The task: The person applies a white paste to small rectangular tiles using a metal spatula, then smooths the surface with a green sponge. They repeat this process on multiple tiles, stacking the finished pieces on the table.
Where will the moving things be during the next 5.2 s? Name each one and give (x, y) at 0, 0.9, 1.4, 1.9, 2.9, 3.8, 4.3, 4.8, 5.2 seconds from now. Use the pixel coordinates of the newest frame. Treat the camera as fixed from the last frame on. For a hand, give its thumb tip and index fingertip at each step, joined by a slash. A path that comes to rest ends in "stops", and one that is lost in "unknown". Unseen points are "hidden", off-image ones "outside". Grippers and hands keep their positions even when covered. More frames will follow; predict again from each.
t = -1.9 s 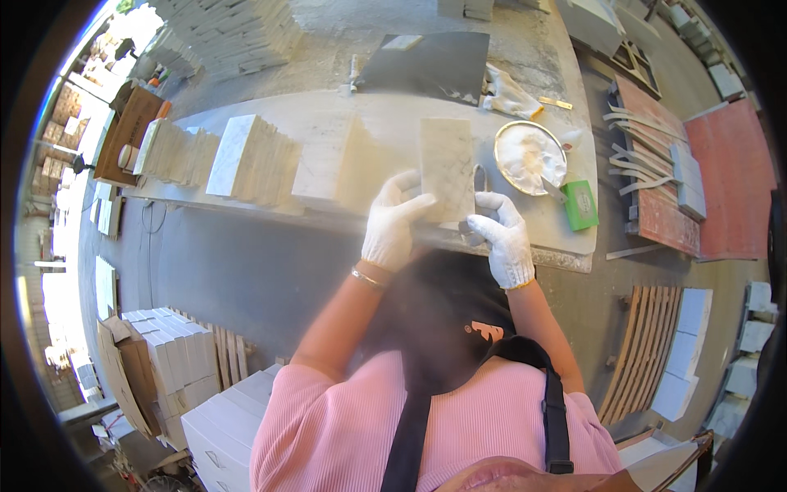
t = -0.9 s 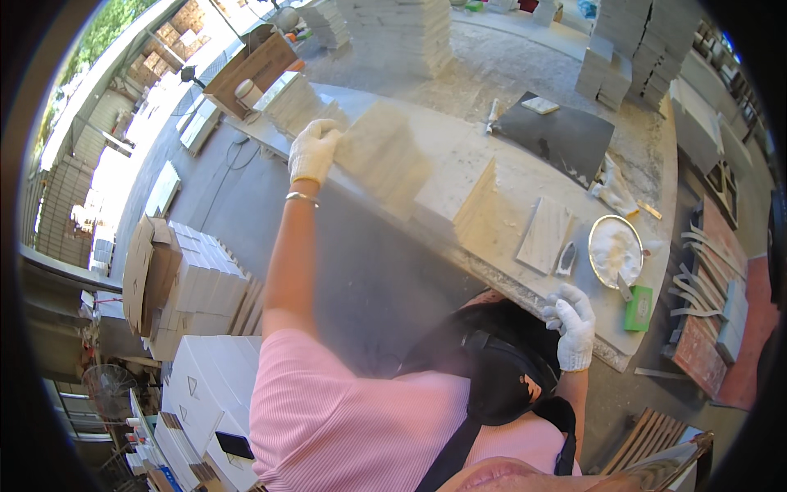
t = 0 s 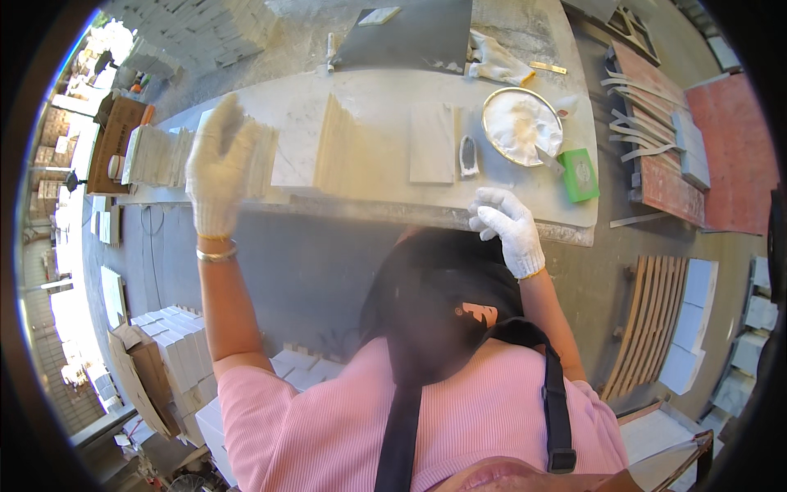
white veined marble tile: (432, 143) (446, 153) (438, 163) (449, 166) (489, 215) (486, 236) (489, 234) (469, 216) (445, 164)
left hand: (252, 133)/(234, 108) (421, 151)/(422, 161) (424, 173)/(424, 170) (438, 190)/(432, 191) (465, 241)/(464, 223) (448, 159)/(462, 157) (454, 199)/(467, 198) (443, 197)/(454, 190) (406, 155)/(411, 138)
right hand: (483, 210)/(477, 195) (479, 181)/(471, 164) (480, 191)/(498, 163) (472, 210)/(509, 163) (504, 236)/(500, 220) (504, 257)/(500, 239) (511, 252)/(502, 238) (507, 220)/(488, 213) (466, 158)/(452, 154)

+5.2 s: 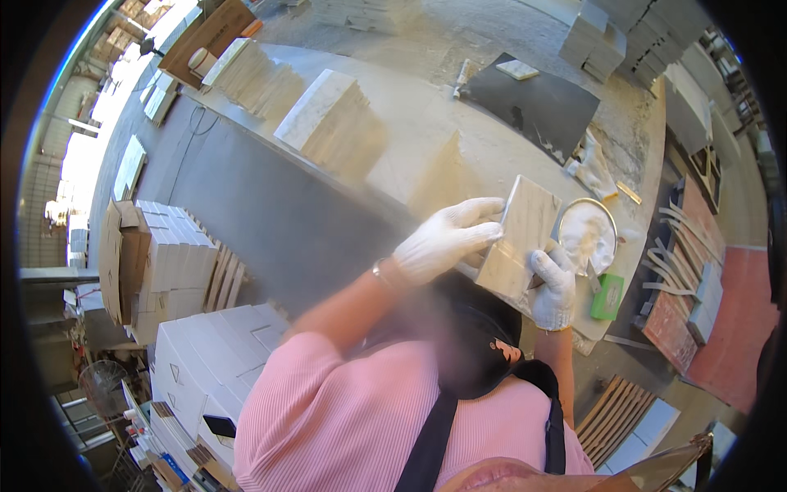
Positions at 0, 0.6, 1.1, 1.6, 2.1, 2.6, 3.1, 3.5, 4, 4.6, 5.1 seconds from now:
white veined marble tile: (519, 242) (417, 160) (410, 176) (413, 191) (415, 195) (393, 218) (377, 230) (399, 215) (557, 307) (617, 326) (662, 344)
stack of marble tiles: (428, 176) (428, 176) (419, 169) (417, 185) (414, 190) (396, 215) (382, 232) (411, 220) (573, 324) (624, 333) (667, 349)
left hand: (502, 227)/(506, 209) (368, 191)/(365, 192) (391, 215)/(390, 202) (359, 203)/(390, 212) (349, 207)/(390, 212) (418, 253)/(408, 223) (405, 260)/(402, 228) (414, 256)/(413, 219) (552, 361)/(574, 325) (608, 344)/(610, 325) (666, 341)/(661, 334)
right hand: (540, 250)/(528, 238) (423, 171)/(426, 172) (439, 125)/(457, 122) (421, 131)/(424, 146) (419, 134)/(425, 151) (417, 154)/(421, 172) (401, 181)/(403, 184) (444, 162)/(436, 174) (599, 262)/(584, 250) (658, 296)/(643, 285) (686, 307)/(671, 301)

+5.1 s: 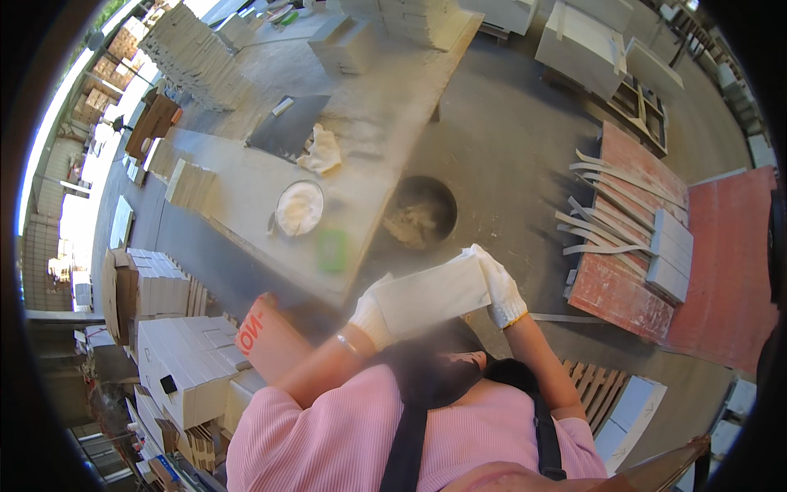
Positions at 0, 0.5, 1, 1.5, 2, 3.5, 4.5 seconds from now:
white veined marble tile: (432, 296) (439, 223) (413, 155) (389, 131) (372, 131) (368, 112) (346, 49)
stack of marble tiles: (433, 301) (435, 214) (416, 133) (398, 103) (381, 108) (360, 61) (360, 61)
small bundle of marble tiles: hidden hidden hidden hidden hidden (374, 113) (350, 52)
left hand: (407, 288)/(422, 284) (424, 236)/(436, 220) (411, 163)/(410, 154) (353, 152)/(371, 138) (335, 155)/(354, 142) (379, 122)/(347, 103) (350, 60)/(332, 45)
right hand: (475, 250)/(462, 248) (466, 176)/(455, 184) (421, 112)/(414, 122) (389, 89)/(383, 98) (367, 90)/(374, 105) (383, 90)/(354, 94) (364, 40)/(337, 37)

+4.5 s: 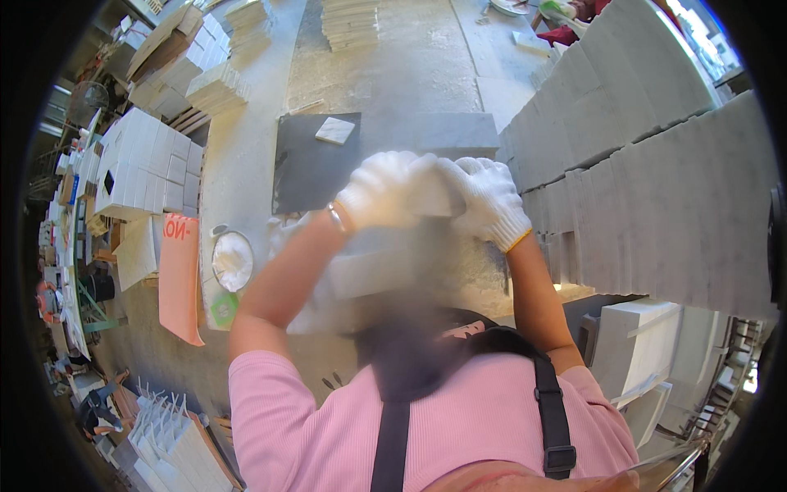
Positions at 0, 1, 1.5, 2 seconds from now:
white veined marble tile: (430, 187) (454, 172) (461, 173) (464, 173)
small bundle of marble tiles: (430, 196) (454, 179) (461, 180) (464, 180)
left hand: (414, 207)/(431, 160) (431, 204)/(402, 153) (443, 216)/(406, 174) (486, 109)/(468, 110)
right hand: (457, 207)/(441, 164) (481, 201)/(508, 171) (494, 200)/(514, 176) (450, 232)/(457, 221)

